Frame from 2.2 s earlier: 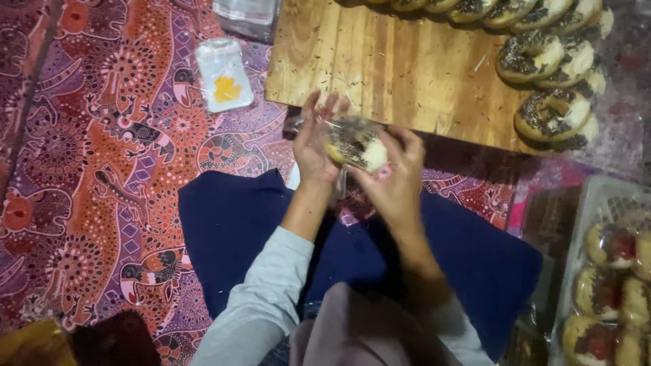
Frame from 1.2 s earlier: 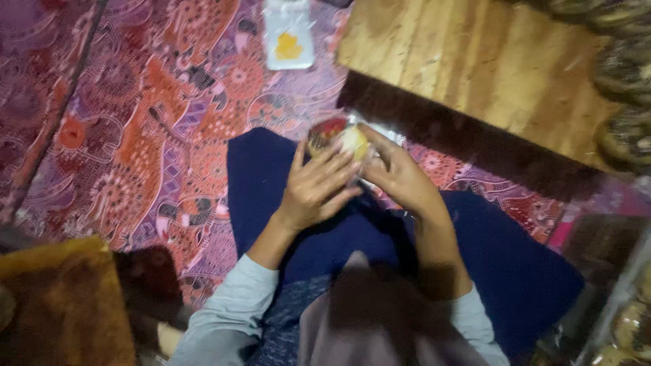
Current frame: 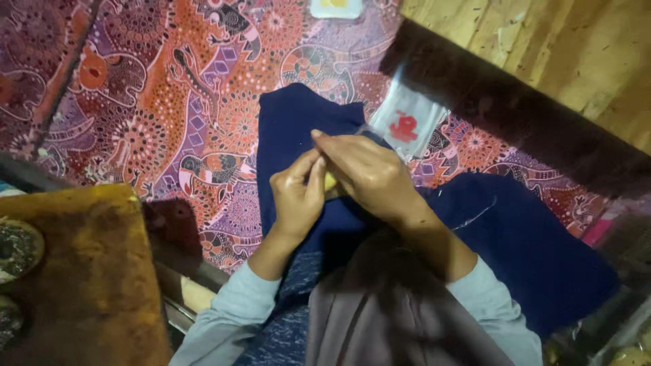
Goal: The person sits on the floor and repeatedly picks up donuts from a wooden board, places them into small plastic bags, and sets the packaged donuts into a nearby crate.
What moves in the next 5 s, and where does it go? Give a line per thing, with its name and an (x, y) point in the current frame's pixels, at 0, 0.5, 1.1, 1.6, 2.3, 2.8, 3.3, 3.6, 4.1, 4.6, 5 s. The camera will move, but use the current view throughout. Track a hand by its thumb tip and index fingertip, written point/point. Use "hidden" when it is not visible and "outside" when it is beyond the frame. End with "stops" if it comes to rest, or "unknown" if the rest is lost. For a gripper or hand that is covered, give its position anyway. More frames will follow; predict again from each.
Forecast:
donut with chocolate sprinkles and cream: (331, 182) (340, 156) (341, 140) (453, 120) (461, 135) stops
clear plastic bag with red logo: (331, 178) (341, 150) (335, 140) (446, 122) (459, 135) stops
donut with chocolate sprinkles and cream: hidden hidden hidden hidden outside outside outside outside outside (425, 38) (494, 29)
clear plastic bag with red logo: hidden hidden hidden (404, 110) (416, 115) (423, 103) outside outside outside outside outside
left hand: (319, 157)/(323, 148) (324, 158)/(333, 144) (283, 150)/(287, 159) (409, 107)/(409, 88) (413, 111)/(418, 102) (414, 71)/(416, 58) outside outside outside outside outside
right hand: (340, 168)/(335, 147) (355, 172)/(350, 146) (355, 138)/(353, 145) (447, 124)/(455, 116) (434, 107)/(442, 122) (443, 99)/(447, 71) outside outside (415, 32)/outside (416, 73)/(459, 22) (471, 63)/(527, 18)

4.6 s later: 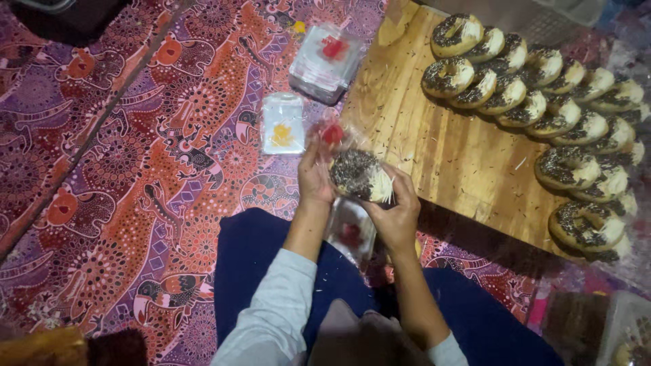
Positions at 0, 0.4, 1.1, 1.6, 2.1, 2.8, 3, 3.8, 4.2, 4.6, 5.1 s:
donut with chocolate sprinkles and cream: (361, 178) (409, 168) (418, 151) (418, 151) (418, 151) (418, 151) (418, 151) (415, 157) (392, 195) (386, 171) (350, 206)
clear plastic bag with red logo: (339, 147) (319, 149) (365, 183) (378, 191) (377, 204) (394, 196) (389, 201) (354, 173) (360, 177) (377, 174) (351, 203)
left hand: (312, 137)/(320, 121) (303, 140)/(299, 120) (354, 163)/(348, 164) (347, 165)/(345, 162) (372, 182)/(363, 183) (388, 196)/(382, 171) (378, 199)/(385, 172) (323, 149)/(341, 146) (329, 154)/(348, 143) (391, 206)/(359, 174) (362, 244)/(360, 220)
right hand: (361, 199)/(384, 165) (402, 188)/(431, 160) (372, 181)/(369, 172) (459, 236)/(459, 225) (385, 192)/(382, 182) (387, 208)/(385, 186) (376, 203)/(374, 185) (408, 181)/(437, 144) (383, 216)/(413, 182) (386, 191)/(408, 160) (355, 220)/(357, 194)

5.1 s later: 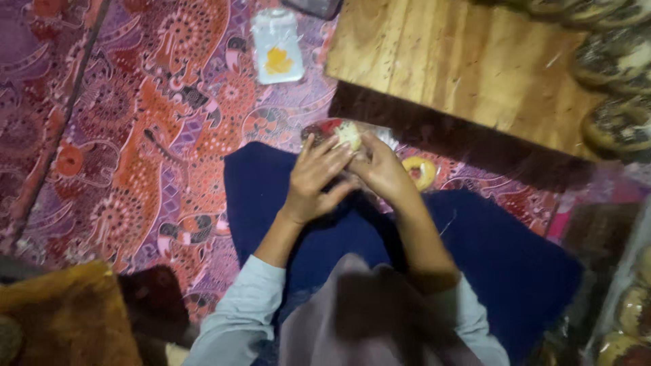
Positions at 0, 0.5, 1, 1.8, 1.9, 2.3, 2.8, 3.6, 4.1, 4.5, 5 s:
donut with chocolate sprinkles and cream: (336, 138) (289, 218) (278, 226) (297, 204) (302, 219) (293, 206) (305, 189) (419, 161) (431, 168) stops
clear plastic bag with red logo: (338, 136) (293, 208) (276, 215) (294, 199) (301, 213) (289, 200) (306, 188) (418, 161) (430, 168) stops
clear plastic bag with red logo: hidden (371, 157) (371, 157) (371, 157) (371, 157) (371, 157) (371, 157) (371, 157) (364, 160) (380, 137) (438, 97)
left hand: (352, 179)/(348, 153) (269, 193)/(276, 188) (272, 193)/(278, 188) (278, 210)/(273, 191) (257, 197)/(268, 182) (268, 193)/(279, 195) (279, 202)/(278, 217) (354, 146)/(360, 133) (350, 150)/(355, 139) (373, 130)/(363, 100) (406, 139)/(396, 100)
right hand: (345, 155)/(347, 127) (379, 178)/(377, 173) (292, 212)/(286, 203) (326, 223)/(326, 189) (322, 214)/(316, 190) (330, 178)/(326, 185) (365, 178)/(372, 186) (429, 154)/(437, 141) (402, 135)/(404, 133) (381, 138)/(379, 128) (397, 122)/(421, 90)

